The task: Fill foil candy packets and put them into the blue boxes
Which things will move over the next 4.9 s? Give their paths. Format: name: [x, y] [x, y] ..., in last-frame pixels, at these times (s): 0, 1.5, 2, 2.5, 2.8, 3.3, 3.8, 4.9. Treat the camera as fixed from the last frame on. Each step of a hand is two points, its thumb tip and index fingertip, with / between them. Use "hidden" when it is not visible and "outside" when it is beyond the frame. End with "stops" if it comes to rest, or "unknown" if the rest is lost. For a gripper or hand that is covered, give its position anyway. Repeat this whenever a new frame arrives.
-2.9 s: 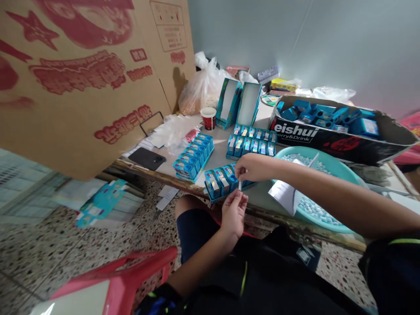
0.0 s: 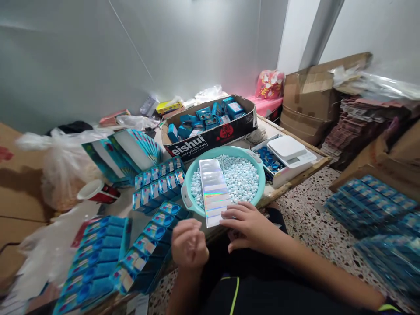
holographic sticker sheet: [214, 191] [215, 195] [216, 192] [217, 188] [226, 182] [246, 173] [249, 180] [249, 180]
small holographic sticker: hidden hidden hidden hidden [168, 234] [186, 221] [209, 221] [180, 268]
right hand: [226, 252]/[217, 227] [239, 213]/[234, 213] unknown

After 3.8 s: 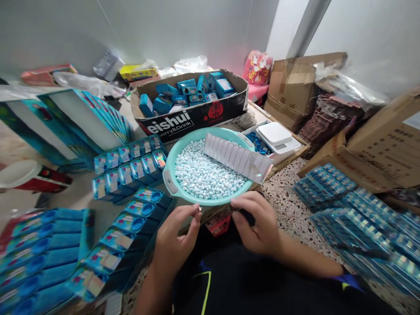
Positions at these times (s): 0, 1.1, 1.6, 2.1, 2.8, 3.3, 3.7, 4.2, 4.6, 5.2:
holographic sticker sheet: [238, 158] [238, 158] [238, 158] [238, 158] [238, 158] [238, 158] [238, 158] [238, 158] [238, 158] [230, 163]
small holographic sticker: [199, 208] [166, 264] [173, 252] [120, 252] [130, 248] [134, 246] [135, 239] [134, 236] [135, 231] hidden
left hand: [196, 218]/[199, 207] [173, 269]/[147, 241] [168, 251]/[178, 234] [115, 279]/[128, 250] [112, 260]/[108, 267] [134, 233]/[134, 240] [132, 228]/[123, 238] [133, 229]/[123, 236] [128, 228]/[118, 216] [155, 233]/[140, 224]
right hand: [237, 216]/[230, 200] [167, 256]/[166, 261] [170, 253]/[165, 256] [94, 276]/[109, 259] [134, 240]/[138, 219] [132, 244]/[140, 232] [132, 247]/[156, 236] [131, 244]/[160, 231] [156, 248]/[176, 248] [247, 171]/[246, 165]

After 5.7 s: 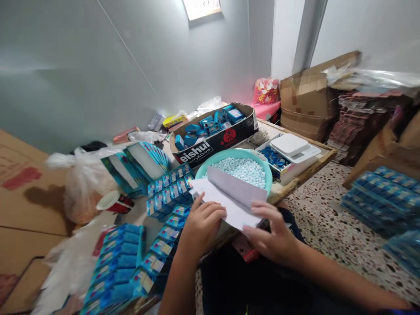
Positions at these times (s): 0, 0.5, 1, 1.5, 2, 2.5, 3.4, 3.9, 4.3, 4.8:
holographic sticker sheet: [230, 197] [226, 210] [239, 203] [269, 209] [257, 206] [249, 188] [246, 187] [246, 187] [246, 187] [247, 173]
small holographic sticker: hidden hidden hidden hidden hidden [173, 243] [188, 242] [191, 245] [232, 207] [253, 188]
left hand: [221, 215]/[228, 218] [221, 225]/[228, 227] [222, 200]/[228, 185] [243, 195]/[254, 187] [249, 219]/[250, 222] [175, 249]/[161, 253] [181, 237]/[153, 229] [176, 234]/[159, 221] [223, 196]/[211, 181] [251, 182]/[247, 170]
right hand: [249, 229]/[245, 223] [255, 224]/[249, 211] [263, 221]/[259, 229] [287, 217]/[287, 225] [283, 215]/[288, 222] [272, 197]/[256, 182] [189, 254]/[189, 241] [196, 258]/[190, 237] [236, 217]/[231, 206] [262, 193]/[262, 188]

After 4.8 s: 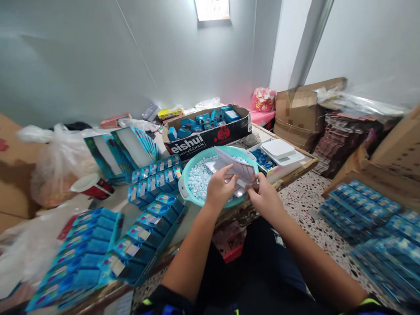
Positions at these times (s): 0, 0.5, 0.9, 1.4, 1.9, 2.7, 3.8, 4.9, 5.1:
holographic sticker sheet: [235, 169] [224, 174] [221, 163] [223, 173] [222, 172] [225, 173] [228, 174] [229, 179] [230, 180]
left hand: [238, 176]/[235, 165] [225, 161]/[222, 153] [224, 163]/[222, 155] [217, 160]/[215, 151] [236, 178]/[233, 162] [229, 171]/[230, 171] [235, 181]/[238, 172] [228, 168]/[234, 170] [225, 163]/[231, 164]
right hand: [247, 188]/[247, 184] [231, 172]/[230, 172] [230, 175]/[229, 171] [235, 184]/[232, 185] [235, 188]/[234, 192] [237, 187]/[238, 191] [238, 186]/[237, 190] [239, 182]/[233, 177] [239, 182]/[233, 177]

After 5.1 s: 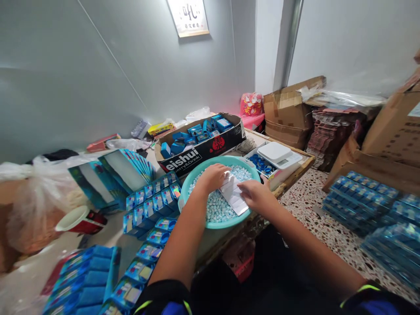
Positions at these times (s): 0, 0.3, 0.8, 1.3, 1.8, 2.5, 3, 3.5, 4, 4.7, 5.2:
small holographic sticker: hidden hidden hidden [192, 161] [173, 241] [175, 267] [192, 276] [196, 267] [164, 243] [165, 239] [169, 242]
right hand: [243, 194]/[236, 189] [243, 194]/[236, 189] [243, 195]/[237, 190] [244, 195]/[237, 191] [200, 228]/[195, 206] [182, 252]/[166, 238] [199, 263]/[171, 239] [205, 259]/[179, 239] [169, 257]/[165, 237] [172, 248]/[167, 224] [172, 248]/[173, 221]

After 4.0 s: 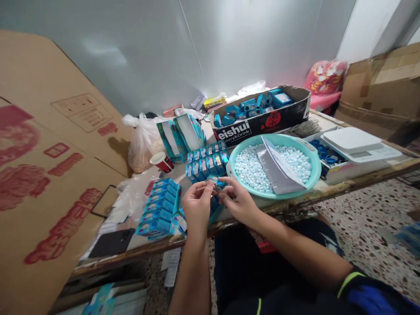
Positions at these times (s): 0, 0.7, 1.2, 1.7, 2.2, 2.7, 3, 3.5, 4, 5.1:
holographic sticker sheet: [281, 167] [281, 167] [281, 167] [281, 167] [277, 159] [273, 171] [269, 172] [267, 167] [270, 166] [272, 174]
small holographic sticker: hidden hidden hidden hidden hidden hidden hidden [241, 162] [220, 179] [215, 183]
left hand: [213, 181]/[211, 184] [211, 177]/[205, 172] [209, 182]/[207, 177] [205, 182]/[201, 176] [257, 151]/[265, 146] [271, 149]/[280, 156] [264, 151]/[271, 155] [248, 160]/[248, 165] [218, 168]/[214, 179] [177, 183]/[157, 175]
right hand: [219, 195]/[216, 182] [217, 193]/[215, 175] [217, 193]/[219, 175] [217, 195]/[220, 178] [287, 185]/[285, 171] [288, 193]/[280, 188] [287, 193]/[280, 189] [289, 194]/[279, 190] [289, 194]/[281, 183] [218, 188]/[216, 186]

